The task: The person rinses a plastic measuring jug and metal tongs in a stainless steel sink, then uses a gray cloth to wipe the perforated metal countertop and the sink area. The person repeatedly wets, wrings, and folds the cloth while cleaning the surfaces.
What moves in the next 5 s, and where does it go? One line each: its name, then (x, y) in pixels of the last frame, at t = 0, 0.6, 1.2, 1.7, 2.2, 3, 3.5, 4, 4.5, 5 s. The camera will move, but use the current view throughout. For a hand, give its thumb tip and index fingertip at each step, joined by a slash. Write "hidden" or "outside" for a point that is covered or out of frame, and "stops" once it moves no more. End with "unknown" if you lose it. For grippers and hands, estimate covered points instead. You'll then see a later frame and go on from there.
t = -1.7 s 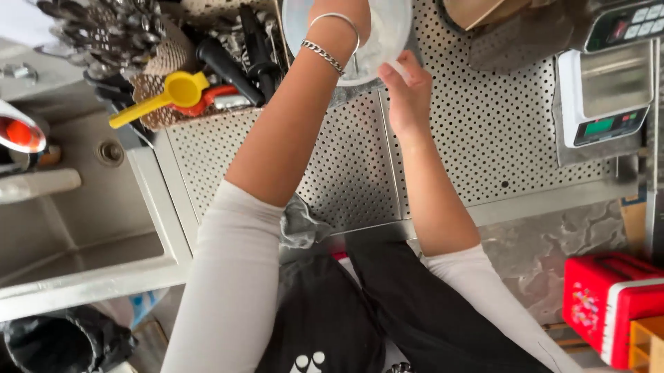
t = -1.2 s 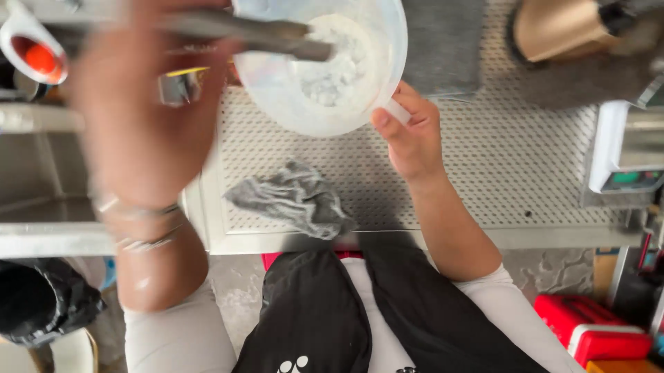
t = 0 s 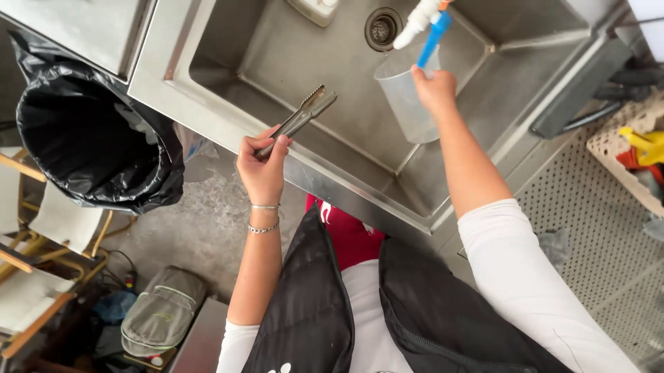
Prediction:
translucent plastic measuring jug: (411, 95) (415, 91) (436, 85) (442, 78) (427, 83) (416, 61) (413, 81) (398, 76) (400, 81) (399, 66)
metal tongs: (297, 121) (300, 118) (326, 127) (354, 56) outside (353, 66) (366, 25) (346, 65) (333, 99) (336, 98)
left hand: (281, 138)/(269, 149) (282, 132)/(273, 141) (303, 81)/(290, 79) (438, 37)/(461, 19) (433, 19)/(446, 33) (426, 66)/(454, 47) (415, 35)/(442, 37) (341, 38)/(350, 19) (341, 91)/(340, 84) (342, 92)/(344, 91)
right hand: (414, 66)/(425, 90) (416, 50)/(421, 66) (425, 35)/(452, 47) (454, 55)/(473, 91) (443, 106)/(463, 118) (430, 100)/(444, 109) (428, 104)/(433, 117) (432, 96)/(423, 112) (433, 90)/(431, 108) (430, 91)/(427, 107)

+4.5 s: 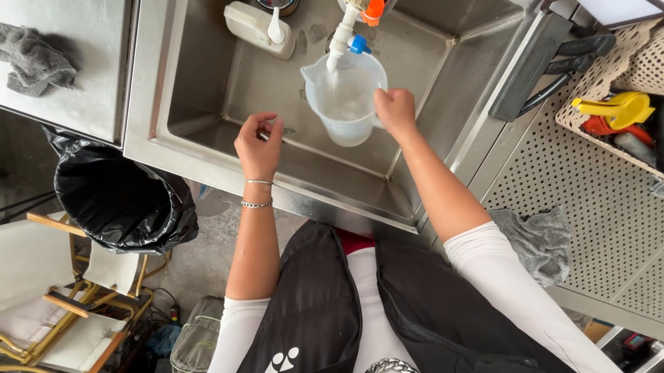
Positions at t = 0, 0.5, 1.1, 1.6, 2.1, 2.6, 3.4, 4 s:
translucent plastic measuring jug: (347, 97) (342, 85) (346, 87) (346, 98) (340, 94) (352, 92) (380, 92) (383, 86)
left hand: (278, 123)/(274, 117) (278, 123)/(280, 123) (286, 121)/(287, 122) (290, 123)/(291, 124) (291, 124)/(293, 125) (288, 126)/(290, 126) stops
right hand: (380, 100)/(382, 116) (376, 101)/(376, 115) (379, 106)/(384, 120) (372, 121)/(374, 134) (360, 118)/(363, 134) (362, 98)/(369, 114) (375, 75)/(403, 79) (371, 63)/(399, 71)

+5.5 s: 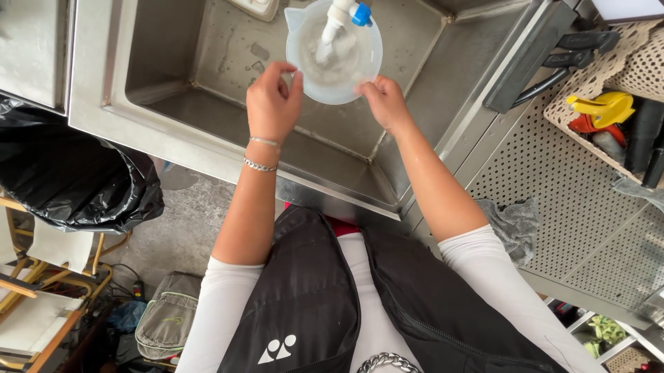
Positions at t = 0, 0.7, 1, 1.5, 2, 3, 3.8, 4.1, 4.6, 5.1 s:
translucent plastic measuring jug: (334, 54) (347, 56) (339, 41) (339, 47) (360, 52) (356, 61) (337, 100) (311, 107) (331, 55) (346, 50)
metal tongs: hidden hidden (312, 124) (319, 129) (326, 135) (310, 133) (187, 87) (191, 82) (304, 68) (334, 42)
left hand: (298, 75)/(295, 76) (319, 83)/(304, 67) (315, 69)/(299, 54) (318, 81)/(302, 63) (331, 85)/(312, 60) (329, 82)/(319, 65) (131, 86)/(140, 79) (169, 82)/(154, 77) (286, 42)/(264, 31) (336, 14)/(340, 8)
right hand: (359, 87)/(353, 89) (325, 63)/(326, 63) (315, 80)/(320, 84) (330, 22)/(335, 22) (319, 61)/(319, 48) (388, 87)/(394, 83) (288, 102)/(312, 103) (302, 60)/(327, 74) (346, 90)/(350, 105) (356, 92)/(368, 100)

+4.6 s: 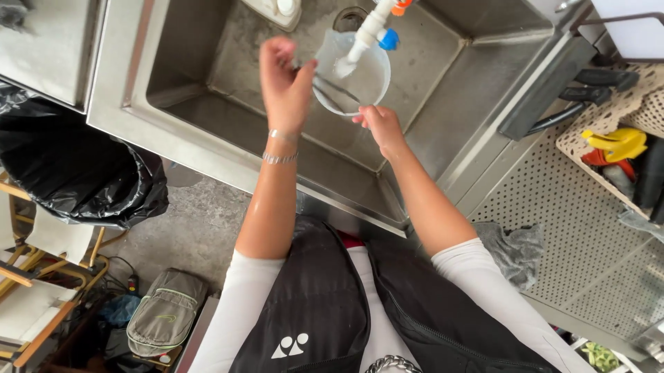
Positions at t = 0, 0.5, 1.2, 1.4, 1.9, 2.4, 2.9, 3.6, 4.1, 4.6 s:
translucent plastic measuring jug: (352, 75) (367, 71) (361, 66) (352, 71) (372, 126) (409, 150) (428, 159) (417, 198) (425, 215) (548, 259)
metal tongs: (327, 89) (357, 64) (320, 55) (318, 55) (389, 100) (407, 100) (423, 111) (302, 140) (359, 219) (484, 264)
left hand: (312, 63)/(292, 52) (362, 38)/(366, 32) (347, 69)/(332, 66) (333, 70)/(335, 75) (380, 93)/(389, 97) (394, 92)/(382, 86) (416, 114)/(398, 106) (316, 157)/(325, 141) (352, 207)/(355, 194) (441, 283)/(446, 251)
right hand: (363, 109)/(366, 124) (374, 112)/(385, 121) (371, 105)/(375, 117) (374, 107)/(375, 120) (370, 116)/(381, 99) (364, 163)/(357, 169) (357, 190)/(342, 179) (359, 188)/(368, 182) (438, 243)/(445, 256) (529, 318)/(499, 288)

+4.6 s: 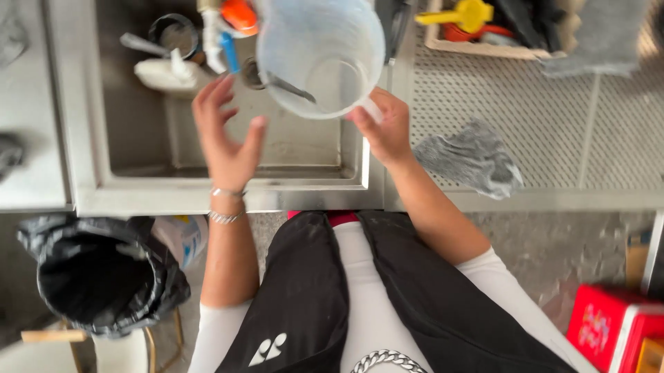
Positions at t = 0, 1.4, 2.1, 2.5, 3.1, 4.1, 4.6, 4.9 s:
translucent plastic measuring jug: (322, 56) outside outside outside outside outside hidden hidden
metal tongs: (289, 88) outside outside hidden hidden hidden hidden hidden
left hand: (264, 114)/(230, 78) (658, 253)/(650, 250) outside outside outside outside outside outside
right hand: (348, 107)/(345, 116) outside outside outside outside outside outside outside

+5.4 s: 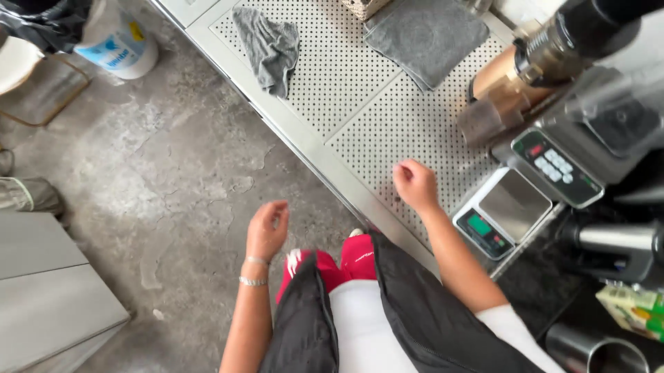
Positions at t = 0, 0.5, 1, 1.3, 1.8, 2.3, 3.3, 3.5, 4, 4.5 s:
light gray cloth: (268, 50) (267, 40) (268, 40) outside (290, 46) outside (347, 110) (286, 40) (381, 203) (379, 185)
left hand: (286, 212)/(287, 205) (247, 34)/(248, 23) (239, 3)/outside outside (232, 50)/(236, 44) outside outside outside outside (362, 52)/(370, 44)
right hand: (396, 167)/(397, 170) (320, 55)/(322, 55) outside outside (282, 69)/(286, 72) outside (351, 66)/(366, 88) outside/(293, 8) (380, 179)/(398, 204) (371, 151)/(397, 157)

